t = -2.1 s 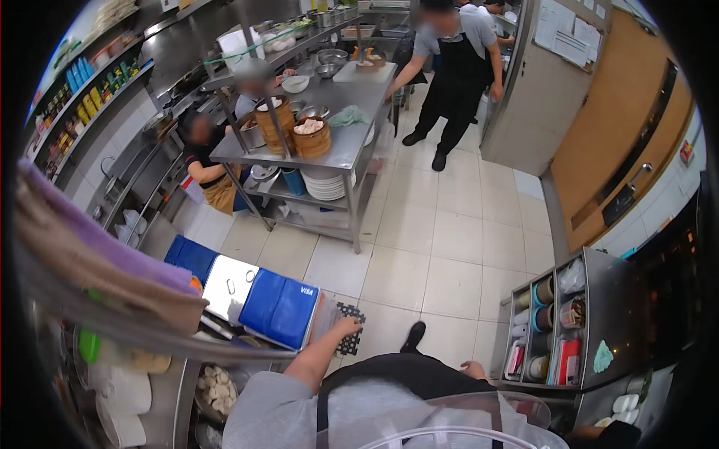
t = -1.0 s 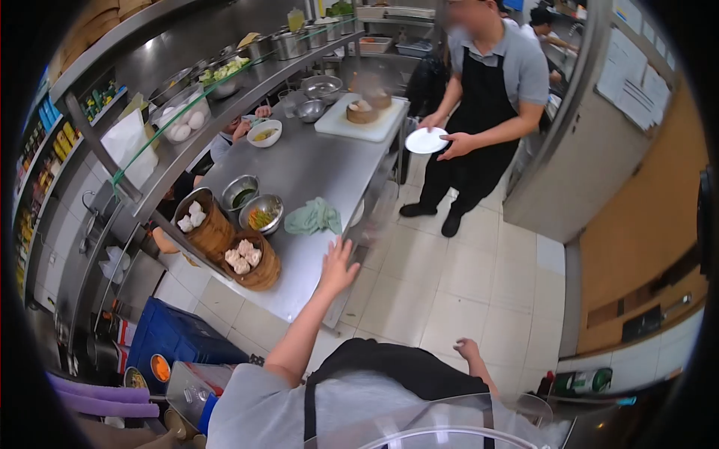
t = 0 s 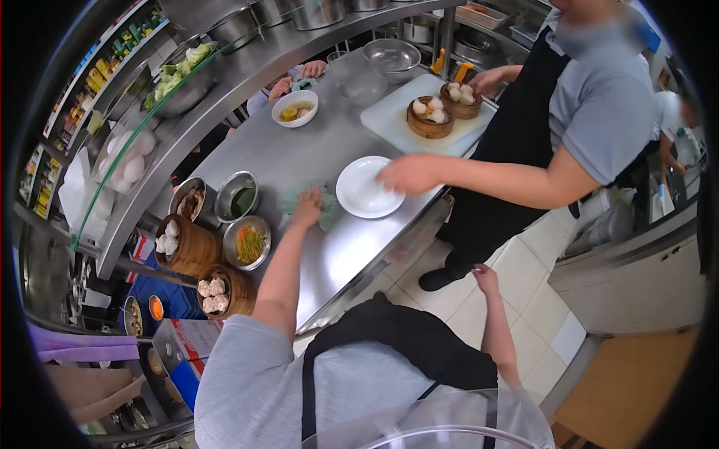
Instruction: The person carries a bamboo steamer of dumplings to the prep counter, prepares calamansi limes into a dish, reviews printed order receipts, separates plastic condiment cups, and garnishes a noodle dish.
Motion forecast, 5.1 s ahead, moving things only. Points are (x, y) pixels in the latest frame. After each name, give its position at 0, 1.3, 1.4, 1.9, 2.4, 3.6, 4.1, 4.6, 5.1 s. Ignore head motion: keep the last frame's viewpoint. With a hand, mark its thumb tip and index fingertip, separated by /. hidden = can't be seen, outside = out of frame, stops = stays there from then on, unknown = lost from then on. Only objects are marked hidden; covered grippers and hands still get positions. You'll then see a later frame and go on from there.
green cleaning cloth: (311, 205) (291, 187) (291, 187) (291, 187) (291, 187) (291, 187) hidden hidden hidden
white round plate: (368, 186) (368, 186) (368, 186) (368, 186) (364, 191) (310, 442) outside outside outside
bamboo steamer with three white dumplings: (430, 117) (430, 117) (430, 117) (372, 170) (372, 175) (295, 444) outside outside outside
bamboo steamer with four siomai dumplings: (461, 100) hidden hidden (380, 198) (382, 204) hidden hidden hidden outside
left hand: (319, 203)/(317, 188) (306, 205)/(310, 203) (309, 192)/(313, 192) (341, 165)/(342, 173) (334, 168)/(344, 178) outside/(308, 447) outside outside outside
right hand: (472, 270)/(475, 267) (411, 165)/(408, 167) (411, 162)/(408, 165) (394, 162)/(376, 175) (396, 158)/(395, 165) (271, 427)/(275, 424) outside (245, 446)/(247, 440) outside

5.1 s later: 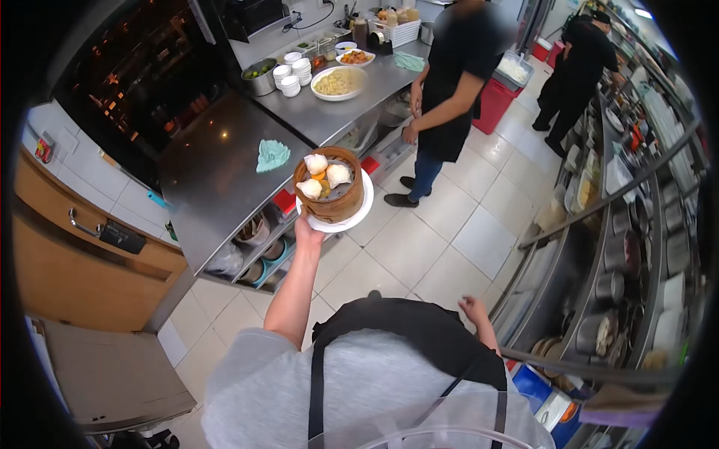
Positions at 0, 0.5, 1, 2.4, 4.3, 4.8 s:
white round plate: (336, 201) (328, 147) (312, 135) (313, 129) stops
bamboo steamer with three white dumplings: (328, 181) (321, 125) (306, 115) (305, 119) (308, 111) (307, 111)
bamboo steamer with four siomai dumplings: (334, 208) (328, 148) (312, 134) hidden hidden hidden
left hand: (305, 205)/(315, 196) (306, 152)/(310, 145) (289, 134)/(295, 132) (280, 133)/(283, 131) stops
right hand: (459, 302)/(464, 296) (494, 275)/(498, 275) (383, 117)/(380, 113) (332, 35)/(332, 35) (313, 75)/(313, 73) (313, 70)/(310, 68)

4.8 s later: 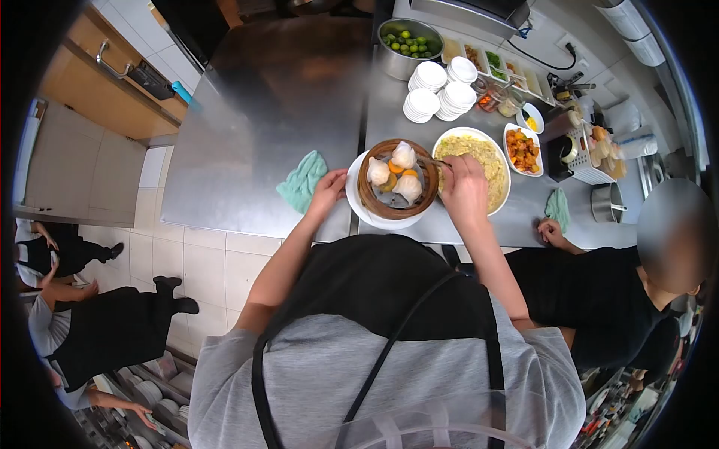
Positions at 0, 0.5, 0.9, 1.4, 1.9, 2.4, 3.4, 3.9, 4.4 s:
small metal tongs: (431, 162) (428, 158) (431, 154) (402, 149) (386, 150) (388, 148) (484, 95) (581, 152) (551, 113)
right hand: (448, 169)/(448, 162) (440, 165)/(441, 156) (451, 163)/(451, 154) (422, 153)/(414, 144) (405, 149)/(397, 143) (410, 143)/(397, 136) (503, 107)/(505, 92) (586, 162)/(591, 163) (558, 118)/(562, 113)

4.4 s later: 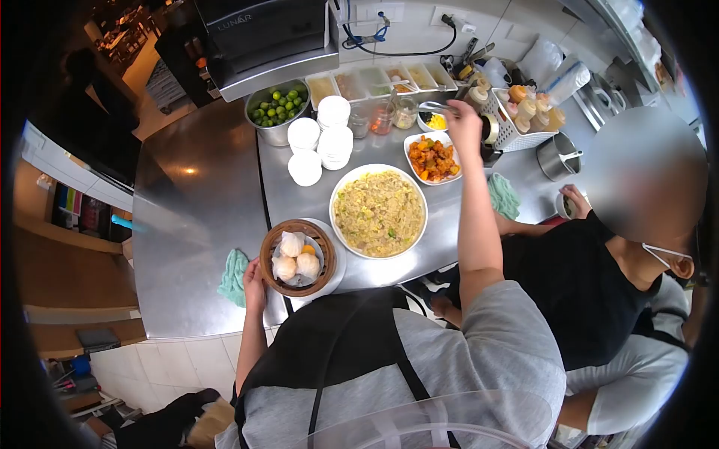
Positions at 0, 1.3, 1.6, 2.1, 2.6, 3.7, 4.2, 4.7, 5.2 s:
bamboo steamer with three white dumplings: (298, 257) (296, 262) (295, 262) (297, 260) (301, 254) (241, 207) (297, 253) stops
squeeze bottle of brown sauce: (473, 102) (473, 102) (473, 102) (481, 104) (387, 188) (377, 257) (413, 233) (474, 118) (471, 115)
left hand: (259, 263)/(264, 257) (260, 262)/(264, 257) (259, 263)/(263, 258) (260, 263)/(263, 257) (246, 243)/(250, 240) (204, 209)/(209, 214) (262, 252)/(266, 251) stops
right hand: (447, 111)/(451, 102) (462, 104)/(463, 106) (449, 123)/(454, 122) (471, 98)/(498, 98) (380, 222)/(379, 172) (360, 277)/(339, 254) (394, 242)/(402, 198) (467, 108)/(493, 106) (466, 154)/(484, 143)

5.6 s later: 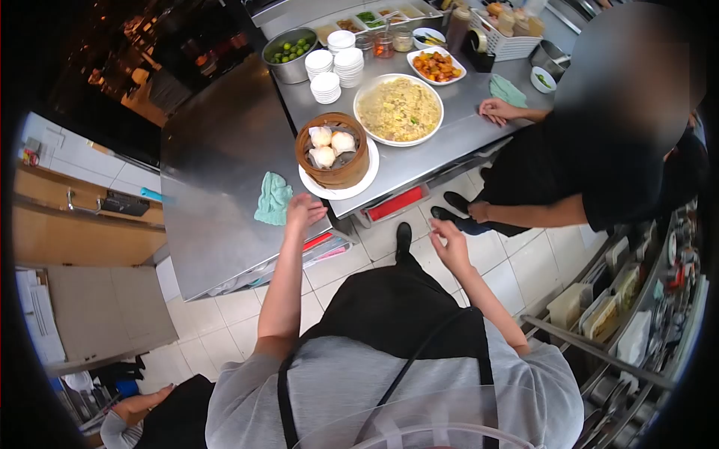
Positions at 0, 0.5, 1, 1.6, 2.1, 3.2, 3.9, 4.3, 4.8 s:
green cleaning cloth: (273, 199) (273, 199) (273, 199) (293, 219) (353, 255) (247, 219) stops
left hand: (308, 192)/(307, 193) (300, 183)/(295, 171) (304, 182)/(297, 172) (296, 236)/(295, 223) (346, 273)/(349, 257) (621, 273)/(633, 253) (623, 257)/(623, 255) (618, 211)/(621, 209) (569, 201)/(568, 193)
right hand: (432, 235)/(431, 220) (374, 155)/(364, 134) (395, 190)/(393, 195) (386, 265)/(398, 236) (361, 271)/(363, 254) (539, 363)/(538, 363) (568, 290)/(567, 283) (579, 291)/(577, 296) (587, 218)/(585, 219)

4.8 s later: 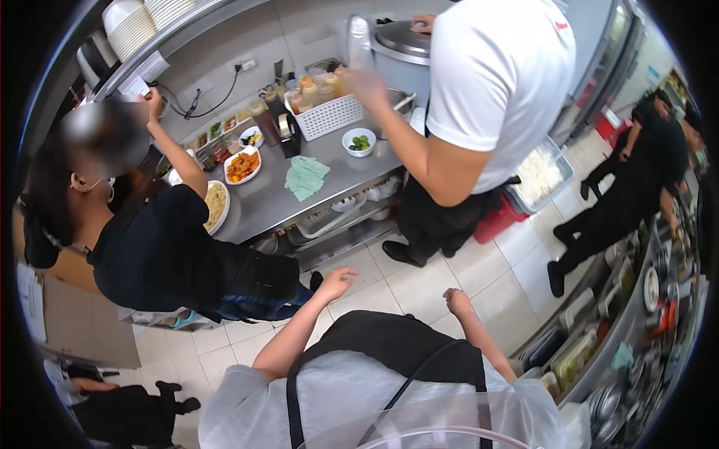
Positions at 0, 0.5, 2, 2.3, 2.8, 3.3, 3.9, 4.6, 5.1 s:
green cleaning cloth: (306, 177) (306, 177) (372, 164) (369, 159) (284, 206) (386, 161) (362, 162) (355, 161) (356, 161)
small white bowl of calamansi limes: (359, 141) (359, 141) (360, 146) (338, 130) (298, 149) (322, 158) stops
left hand: (350, 282)/(357, 273) (298, 278)/(296, 272) (353, 150)/(355, 151) (329, 139)/(326, 131) (291, 159)/(288, 154) (315, 166)/(315, 164) (316, 169)/(314, 166) (315, 160)/(313, 158) (327, 158)/(324, 155)
right hand: (448, 296)/(446, 296) (344, 224)/(336, 209) (371, 172)/(368, 161) (355, 163)/(354, 149) (281, 216)/(274, 207) (388, 170)/(379, 159) (366, 162)/(361, 153) (352, 159)/(353, 146) (352, 158)/(353, 146)

